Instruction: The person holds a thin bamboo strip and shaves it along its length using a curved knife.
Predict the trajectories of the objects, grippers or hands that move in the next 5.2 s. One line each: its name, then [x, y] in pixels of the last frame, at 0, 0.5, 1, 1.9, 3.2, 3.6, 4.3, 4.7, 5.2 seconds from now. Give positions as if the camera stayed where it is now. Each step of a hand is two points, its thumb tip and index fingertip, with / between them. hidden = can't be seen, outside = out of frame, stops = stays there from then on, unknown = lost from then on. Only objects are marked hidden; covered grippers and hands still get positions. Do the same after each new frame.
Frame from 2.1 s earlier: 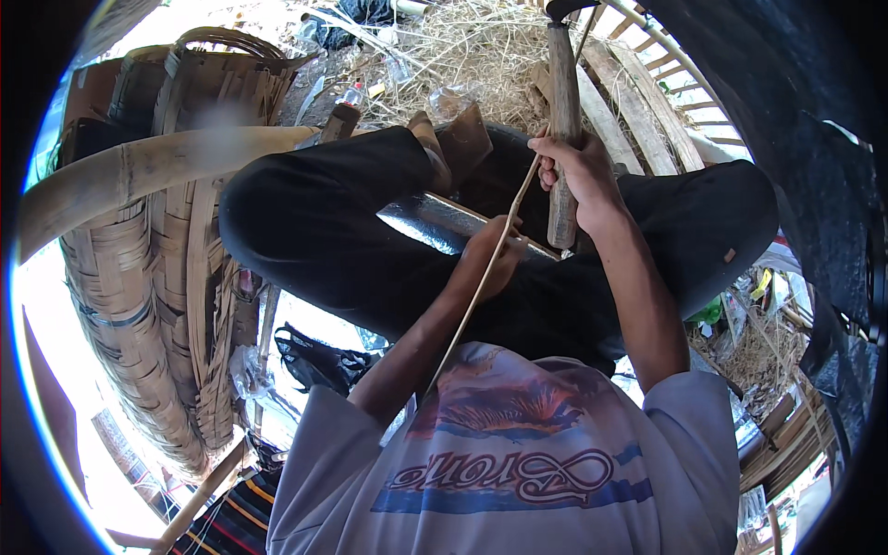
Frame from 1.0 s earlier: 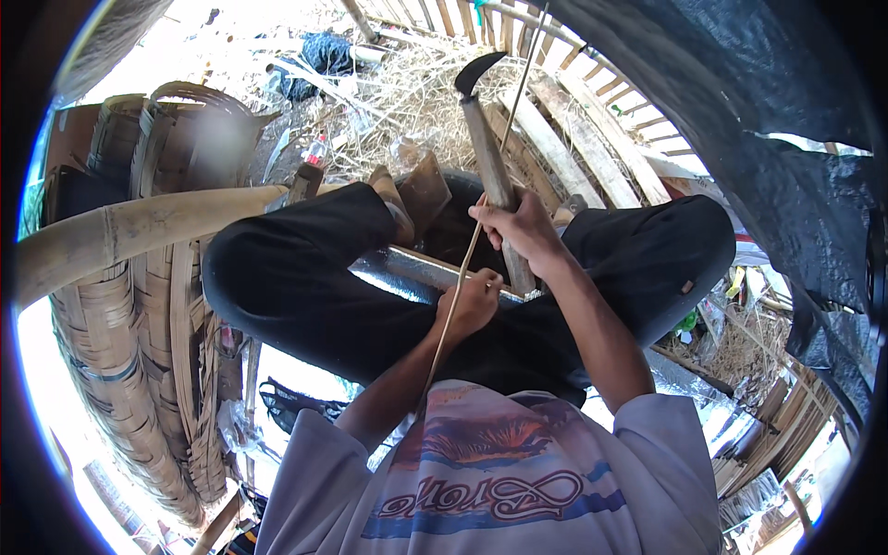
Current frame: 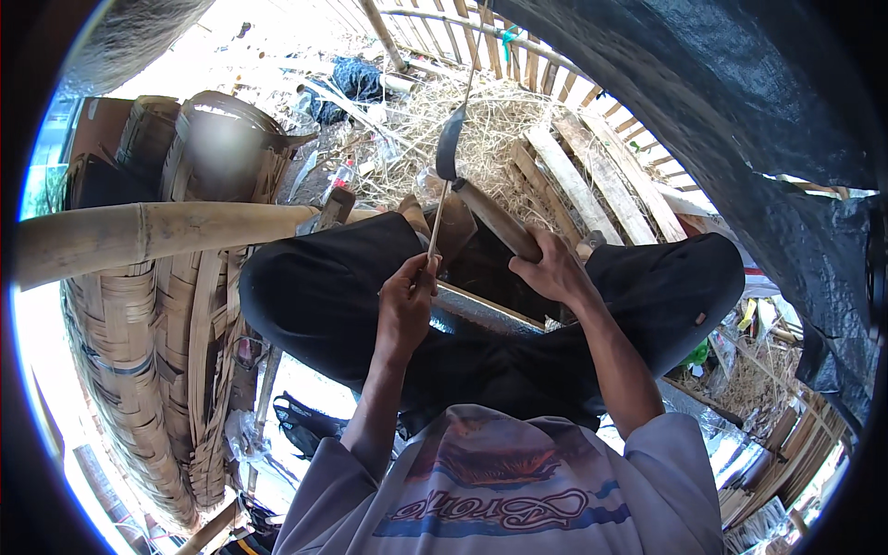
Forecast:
curved knife with wooden handle: [486, 208] [498, 214] [497, 220] [496, 231] [485, 255] [496, 218] [512, 185] [529, 175] [546, 171]
thin bamboo strip: [438, 222] [433, 219] [422, 218] [428, 227] [426, 202] [444, 204] [460, 195] [472, 219] [478, 235]
left hand: [431, 266]/[437, 259] [421, 277]/[424, 263] [418, 272]/[419, 258] [422, 270]/[422, 261] [423, 259]/[421, 242] [438, 268]/[436, 251] [443, 276]/[445, 261] [442, 342]/[446, 321] [431, 376]/[441, 365]
right hand: [512, 257]/[525, 228] [530, 244]/[539, 223] [532, 239]/[541, 228] [532, 252]/[536, 240] [510, 283]/[514, 257] [516, 256]/[524, 228] [526, 233]/[535, 203] [542, 219]/[554, 185] [556, 214]/[572, 188]

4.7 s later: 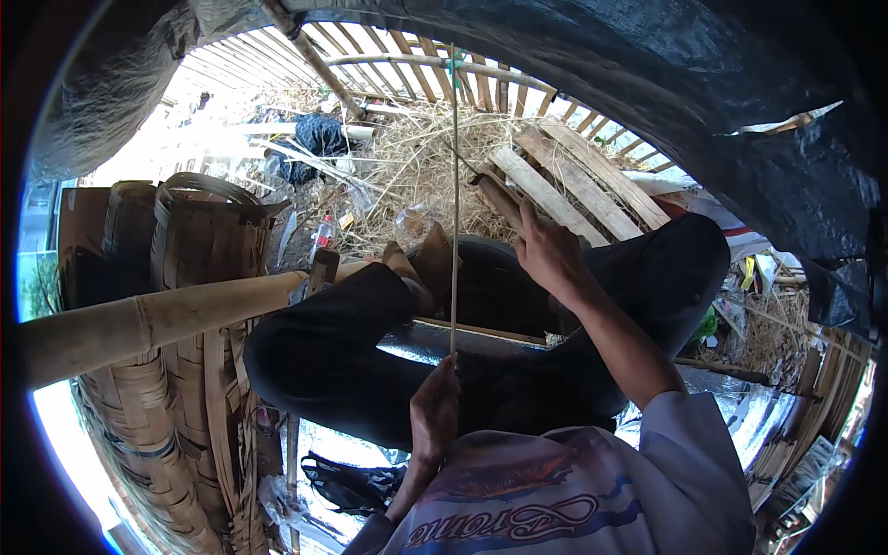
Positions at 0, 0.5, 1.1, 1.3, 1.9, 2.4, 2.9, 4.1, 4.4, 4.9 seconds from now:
curved knife with wooden handle: [501, 201] [517, 194] [515, 191] [500, 217] [457, 304] [460, 286] [460, 285] [538, 185] [540, 189] [507, 218]
thin bamboo strip: [455, 257] [464, 271] [465, 269] [452, 260] [381, 253] [397, 248] [398, 246] [493, 269] [509, 273] [484, 284]
left hand: [450, 379]/[449, 358] [445, 413]/[454, 401] [444, 401]/[456, 400] [438, 375]/[452, 386] [394, 299]/[409, 302] [414, 306]/[423, 308] [415, 304]/[425, 312] [472, 366]/[479, 374] [481, 370]/[488, 377] [478, 301]/[489, 312]
right hand: [522, 241]/[527, 205] [535, 234]/[545, 205] [526, 231]/[540, 204] [504, 248]/[517, 241] [483, 326]/[482, 296] [482, 306]/[484, 272] [479, 305]/[483, 272] [521, 198]/[526, 205] [511, 215]/[523, 211] [486, 253]/[498, 242]

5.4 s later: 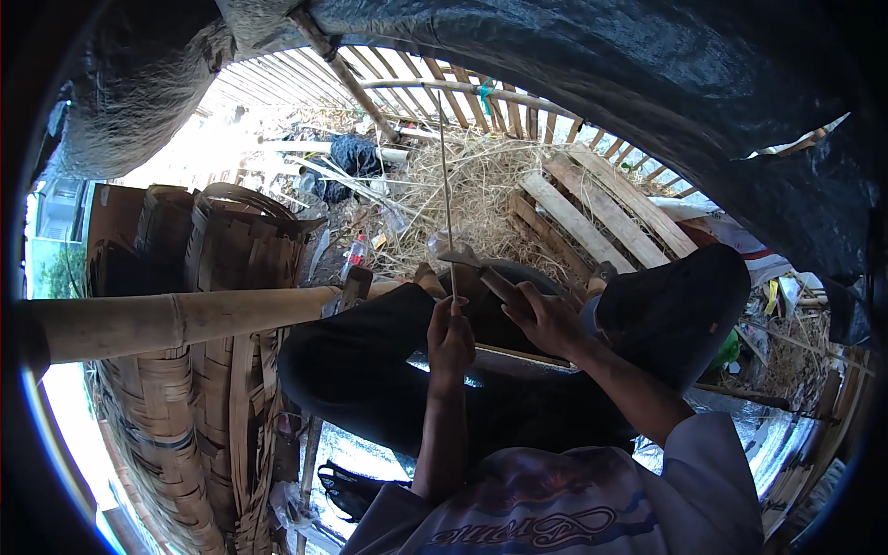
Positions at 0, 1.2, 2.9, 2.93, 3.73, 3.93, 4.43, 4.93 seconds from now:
curved knife with wooden handle: [501, 287] [497, 308] [494, 300] [494, 300] [506, 264] [500, 264] [498, 270] [511, 248]
thin bamboo strip: [452, 272] [435, 266] [430, 259] [431, 259] [461, 283] [452, 279] [444, 278] [470, 280]
left hand: [454, 303]/[464, 302] [442, 305]/[453, 313] [433, 308]/[446, 311] [434, 308]/[446, 311] [456, 322]/[469, 332] [453, 323]/[466, 332] [447, 320]/[457, 327] [465, 324]/[478, 332]
right hand: [508, 310]/[521, 295] [507, 327]/[519, 311] [503, 323]/[516, 305] [503, 324]/[516, 306] [515, 292]/[526, 274] [509, 287]/[523, 272] [506, 292]/[522, 279] [517, 268]/[530, 259]

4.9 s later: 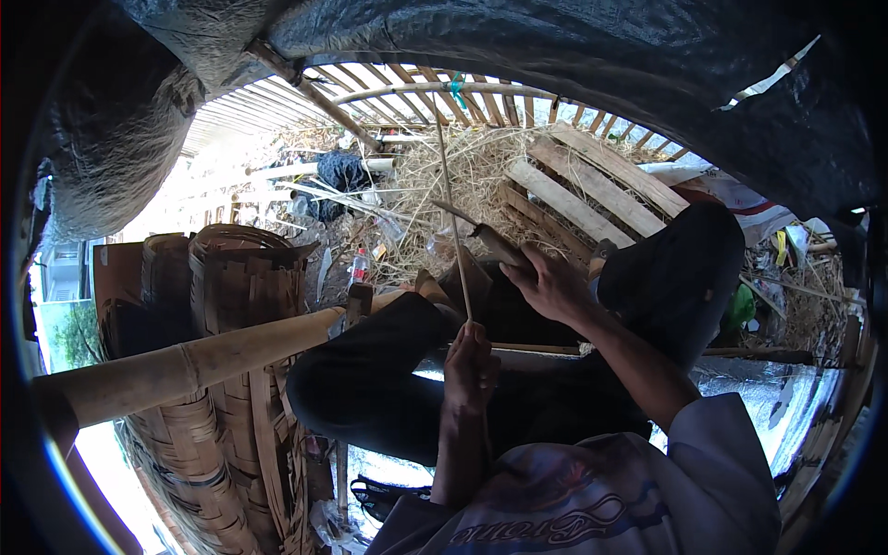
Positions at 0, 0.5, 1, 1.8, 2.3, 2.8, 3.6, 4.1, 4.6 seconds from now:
curved knife with wooden handle: [499, 246] [506, 214] [518, 206] [521, 203] [517, 217] [481, 262] [483, 298] [488, 292] [486, 263]
thin bamboo strip: [463, 284] [472, 288] [487, 288] [488, 297] [476, 298] [424, 272] [413, 265] [426, 267] [444, 282]
left hand: [464, 328]/[479, 335] [471, 332]/[485, 338] [484, 342]/[496, 353] [486, 361]/[496, 370] [474, 349]/[487, 356] [434, 313]/[444, 316] [423, 297]/[436, 309] [433, 300]/[447, 316] [445, 302]/[458, 318]
right hand: [508, 266]/[521, 253] [514, 238]/[527, 231] [523, 225]/[536, 220] [526, 222]/[539, 219] [522, 235]/[535, 231] [491, 280]/[504, 270] [494, 315]/[506, 300] [498, 306]/[512, 292] [495, 290]/[509, 275]

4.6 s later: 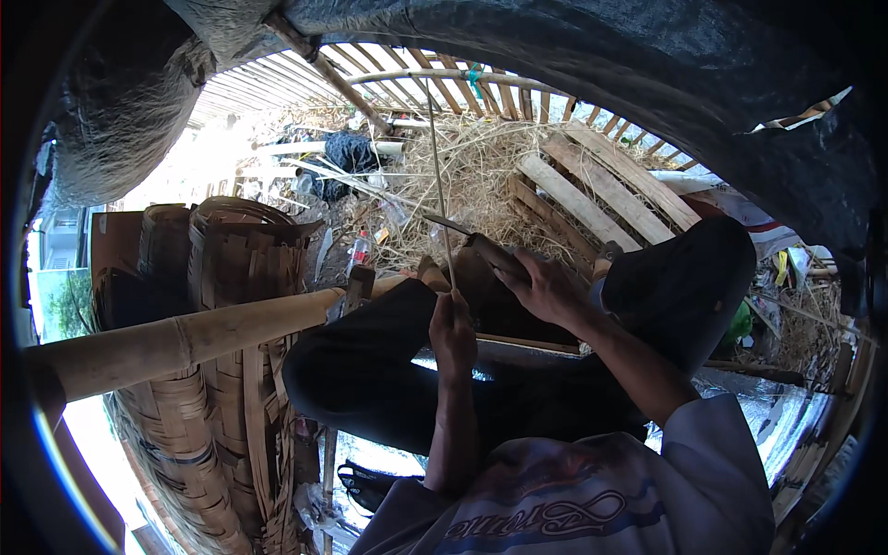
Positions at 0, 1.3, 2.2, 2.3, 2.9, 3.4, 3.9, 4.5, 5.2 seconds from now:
curved knife with wooden handle: [495, 255] [503, 242] [497, 302] [497, 301] [498, 254] [495, 273] [508, 239] [506, 240] [520, 198]
thin bamboo strip: [451, 271] [460, 272] [435, 272] [434, 270] [457, 281] [438, 282] [469, 281] stops
left hand: [451, 291]/[462, 308] [461, 305]/[466, 312] [445, 299]/[450, 307] [447, 299]/[451, 307] [462, 303]/[466, 314] [449, 302]/[454, 313] [475, 305]/[476, 317] [479, 310]/[480, 322] [469, 307]/[475, 305]
right hand: [502, 283]/[517, 269] [509, 265]/[523, 249] [510, 323]/[521, 302] [510, 323]/[523, 301] [507, 280]/[521, 260] [504, 292]/[518, 272] [513, 259]/[528, 246] [517, 259]/[533, 243] [525, 222]/[540, 222]

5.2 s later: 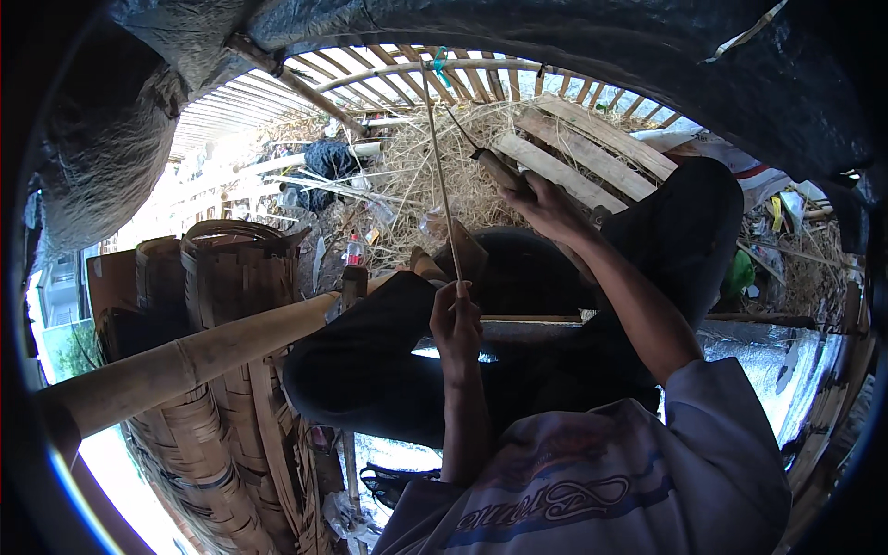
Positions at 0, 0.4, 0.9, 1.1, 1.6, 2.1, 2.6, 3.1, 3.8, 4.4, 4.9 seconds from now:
curved knife with wooden handle: [497, 171] [520, 156] [501, 198] [536, 161] [499, 202] [516, 188] [493, 249] [492, 251] [490, 237] [491, 224] [503, 203]
thin bamboo strip: [457, 264] [491, 262] [496, 272] [511, 273] [492, 272] [503, 269] [446, 262] [442, 266] [443, 268] [456, 267] [470, 267]
left hand: [461, 285]/[467, 283] [487, 290]/[496, 295] [494, 288]/[503, 302] [504, 294]/[511, 310] [491, 286]/[503, 304] [503, 285]/[513, 298] [454, 279]/[460, 283] [453, 283]/[457, 291] [453, 282]/[455, 293] [460, 284]/[460, 295] [474, 284]/[475, 294]
right hand: [505, 193]/[521, 192] [499, 189]/[508, 190] [484, 246]/[497, 243] [504, 202]/[512, 206] [485, 249]/[496, 247] [494, 229]/[501, 231] [517, 269]/[519, 244] [520, 268]/[520, 244] [521, 257]/[523, 240] [519, 242]/[520, 230] [526, 225]/[530, 216]

